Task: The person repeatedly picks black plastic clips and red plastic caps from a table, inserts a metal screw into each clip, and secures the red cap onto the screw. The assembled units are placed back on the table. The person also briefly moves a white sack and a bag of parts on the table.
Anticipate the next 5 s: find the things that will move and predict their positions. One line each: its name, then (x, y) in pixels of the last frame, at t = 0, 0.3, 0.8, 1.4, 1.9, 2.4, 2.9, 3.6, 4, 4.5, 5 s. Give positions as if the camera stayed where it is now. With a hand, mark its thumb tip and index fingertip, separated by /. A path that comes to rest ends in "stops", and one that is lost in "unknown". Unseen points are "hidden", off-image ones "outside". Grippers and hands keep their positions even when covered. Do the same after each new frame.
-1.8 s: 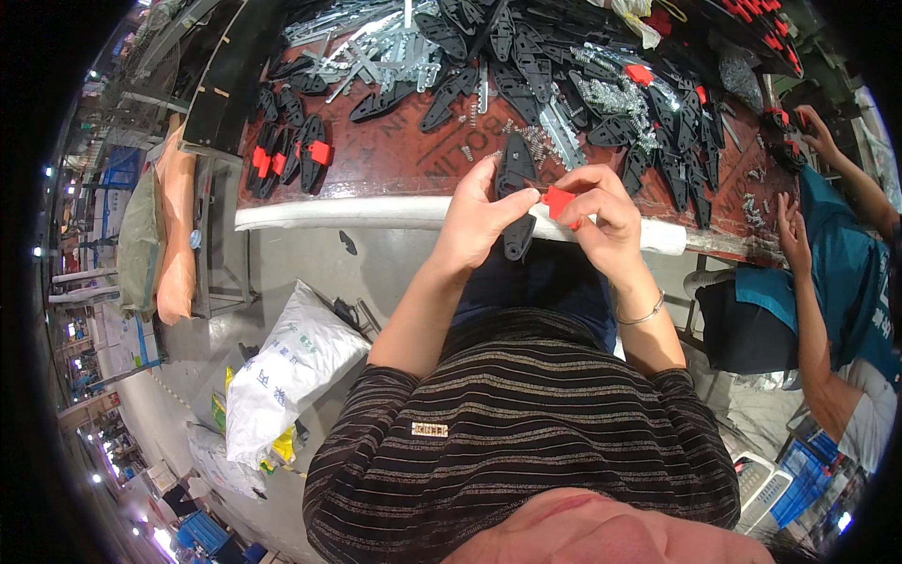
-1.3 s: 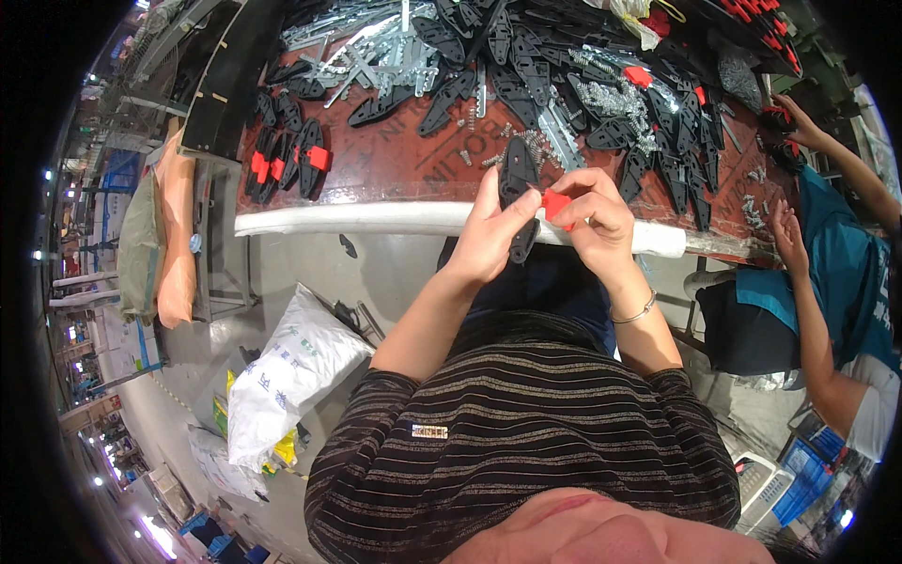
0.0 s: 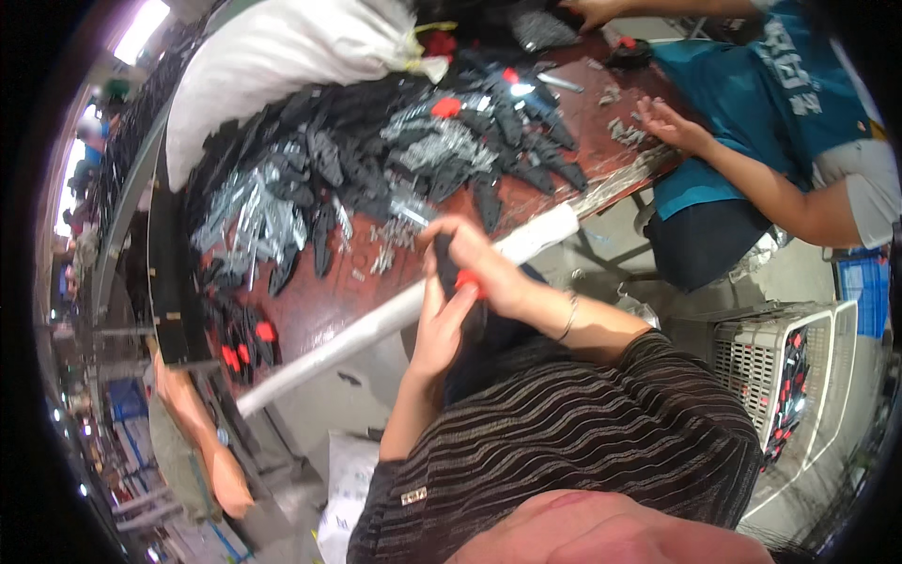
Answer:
black plastic clip: (457, 282) (479, 254) (475, 258) (245, 347) (239, 334) (243, 346) stops
red plastic cap: (469, 283) (496, 263) (490, 268) (253, 349) (247, 340) stops
black plastic clip: (323, 240) (323, 240) (323, 240) (323, 240) (323, 240) (323, 240) (315, 243) (414, 237) (439, 190) (390, 167) (390, 169)
small metal screw: hidden hidden hidden hidden hidden hidden (438, 225) (429, 229) (448, 186) hidden hidden
left hand: (466, 283)/(449, 243) (503, 276)/(482, 233) (481, 263)/(474, 230) (270, 347)/(232, 349) (253, 330)/(226, 326) (333, 248)/(307, 235) (335, 255)/(327, 250) (428, 242)/(430, 228) (444, 197)/(450, 188) (395, 167)/(403, 162) (394, 166)/(402, 161)
right hand: (455, 243)/(428, 233) (497, 197)/(453, 211) (484, 218)/(464, 222) (457, 233)/(457, 231) (420, 255)/(423, 241) (443, 242)/(433, 226) (445, 230)/(445, 223) (441, 232)/(441, 226) (455, 192)/(455, 189) (439, 123)/(447, 106) (451, 114)/(455, 97)

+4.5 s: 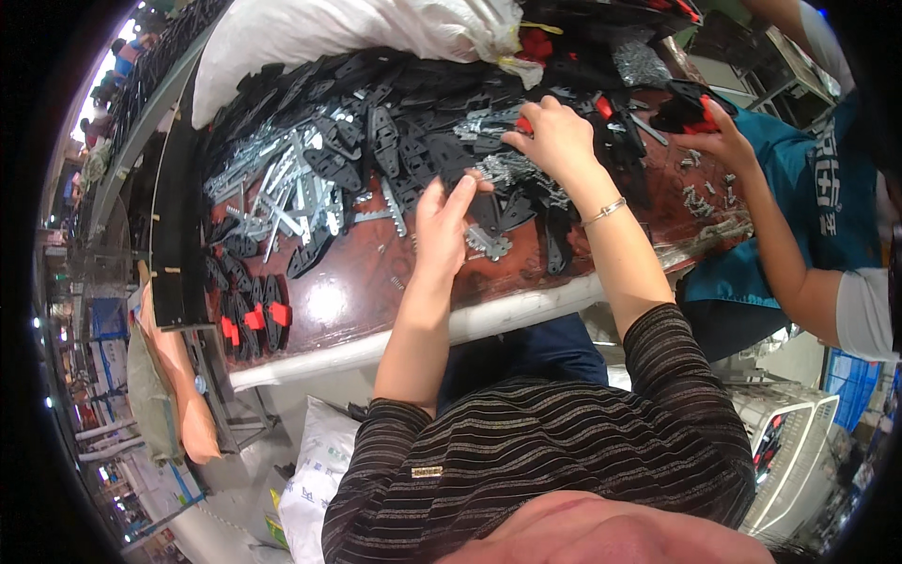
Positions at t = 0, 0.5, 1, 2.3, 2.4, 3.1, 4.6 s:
black plastic clip: (462, 179) (461, 180) (445, 179) (459, 178) (457, 179) (506, 199) (280, 314)
red plastic cap: (524, 124) (535, 124) (498, 141) (486, 168) (485, 169) (506, 196) (286, 315)
left hand: (465, 177)/(473, 171) (463, 175)/(471, 169) (458, 175)/(457, 167) (468, 174)/(472, 162) (468, 174)/(472, 162) (511, 204)/(510, 177) outside
right hand: (514, 134)/(528, 118) (529, 127)/(537, 109) (504, 140)/(494, 129) (481, 173)/(485, 162) (480, 173)/(483, 162) (504, 137)/(495, 160) (481, 256)/(480, 250)

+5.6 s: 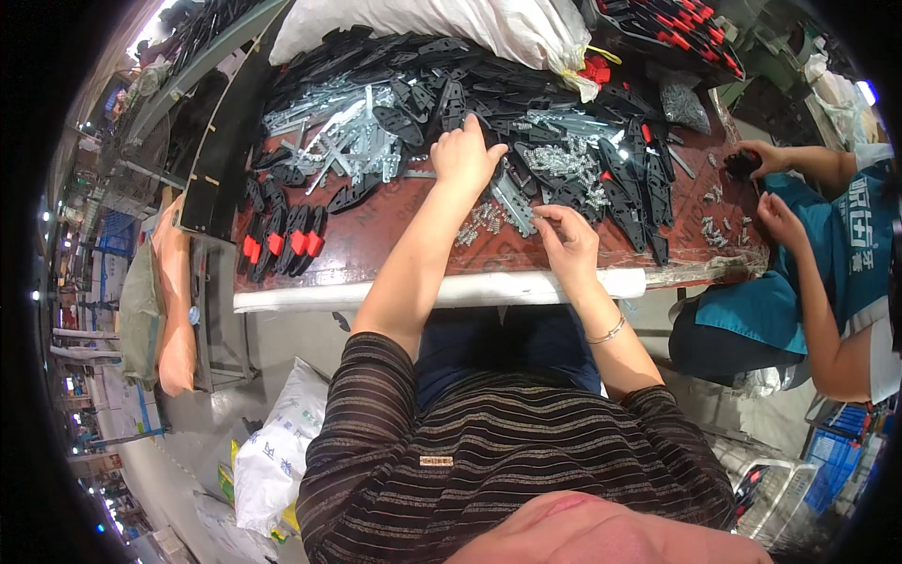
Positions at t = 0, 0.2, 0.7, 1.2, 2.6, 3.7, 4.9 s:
black plastic clip: (452, 107) (457, 110) (510, 176) (511, 181) (475, 179) (487, 190) (478, 189)
small metal screw: (533, 210) (533, 214) (527, 181) (517, 184) hidden (499, 177) (492, 178)
left hand: (500, 148)/(467, 125) (493, 147)/(466, 124) (513, 193)/(509, 174) (517, 201)/(513, 183) (477, 172)/(477, 165) (492, 182)/(490, 169) (498, 184)/(488, 170)
right hand: (539, 221)/(541, 212) (538, 222)/(542, 214) (540, 184)/(541, 182) (526, 187)/(529, 185) (588, 74)/(590, 68) (522, 196)/(520, 183) (513, 188)/(516, 181)

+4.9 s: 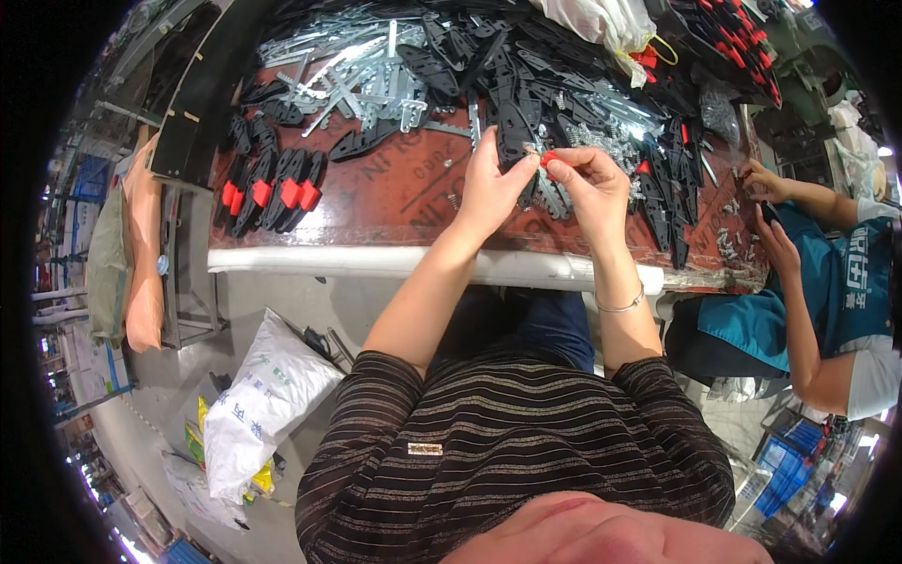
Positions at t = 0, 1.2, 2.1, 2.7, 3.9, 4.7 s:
black plastic clip: (514, 158) (523, 159) (536, 167) (536, 167) (265, 180) (269, 186)
red plastic cap: (550, 161) (551, 157) (557, 179) (558, 180) (274, 185) (277, 186)
left hand: (536, 155)/(526, 138) (543, 159)/(531, 135) (546, 172)/(543, 135) (542, 174)/(534, 129) (268, 178)/(251, 162) (476, 175)/(470, 155)
right hand: (552, 163)/(556, 156) (552, 158)/(557, 153) (554, 107)/(526, 109) (554, 110)/(529, 113) (564, 200)/(566, 196) (546, 202)/(543, 189)

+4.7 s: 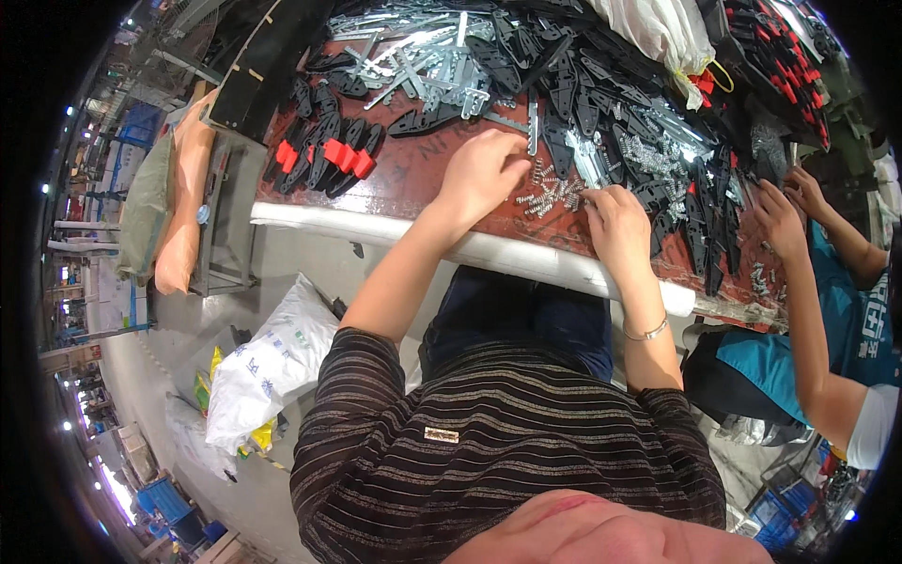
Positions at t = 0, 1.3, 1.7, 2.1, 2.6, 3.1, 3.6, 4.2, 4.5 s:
black plastic clip: (493, 63) (493, 63) (509, 45) (546, 171) (556, 154) (568, 145) (578, 148) (580, 150) (582, 156)
small metal screw: hidden hidden hidden (594, 180) (586, 168) (583, 150) (589, 150) stops
left hand: (528, 170)/(525, 151) (484, 79)/(467, 56) (508, 65)/(490, 29) (555, 162)/(548, 148) (574, 155)/(561, 130) (563, 134)/(568, 124) (576, 140)/(574, 126) (580, 145)/(579, 129) (582, 149)/(580, 132)
right hand: (591, 208)/(591, 194) (601, 195)/(595, 181) (597, 193)/(600, 186) (597, 188)/(602, 180) (592, 174)/(596, 167) (586, 158)/(590, 155) (594, 159)/(598, 155) (595, 162)/(600, 160) (592, 164)/(596, 163)

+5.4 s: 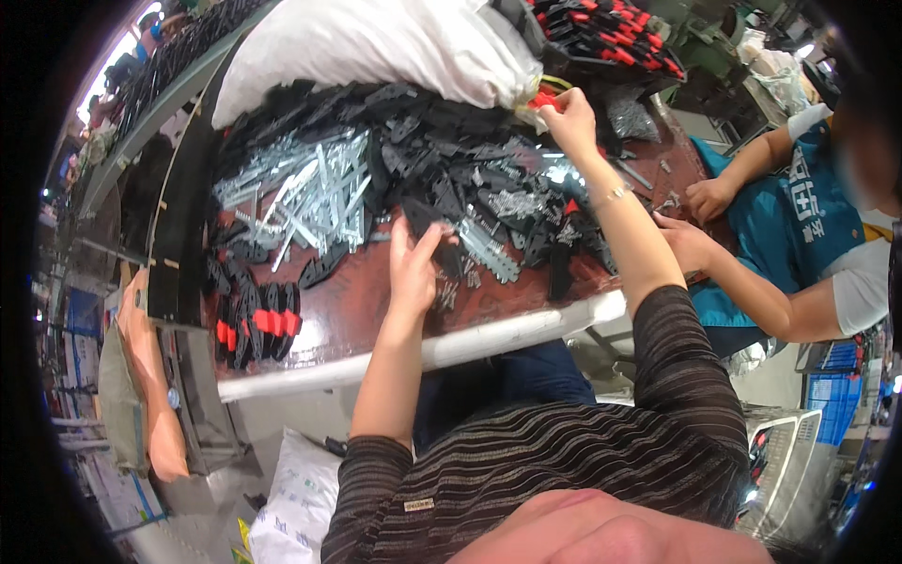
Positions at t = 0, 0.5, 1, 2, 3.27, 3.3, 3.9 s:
black plastic clip: (431, 235) (434, 228) (438, 230) (446, 229) (402, 240) (346, 244) (242, 310)
red plastic cap: (545, 102) (467, 212) (471, 217) (468, 225) (410, 225) (357, 237) (252, 310)
left hand: (437, 224)/(428, 207) (431, 220)/(423, 208) (441, 220)/(421, 205) (459, 229)/(427, 199) (390, 247)/(357, 219) (355, 255)/(323, 230) (241, 310)/(225, 302)
right hand: (543, 109)/(554, 107) (475, 214)/(474, 200) (471, 223)/(485, 200) (467, 230)/(481, 208) (503, 191)/(492, 175) (503, 192)/(494, 176) (475, 224)/(478, 213)

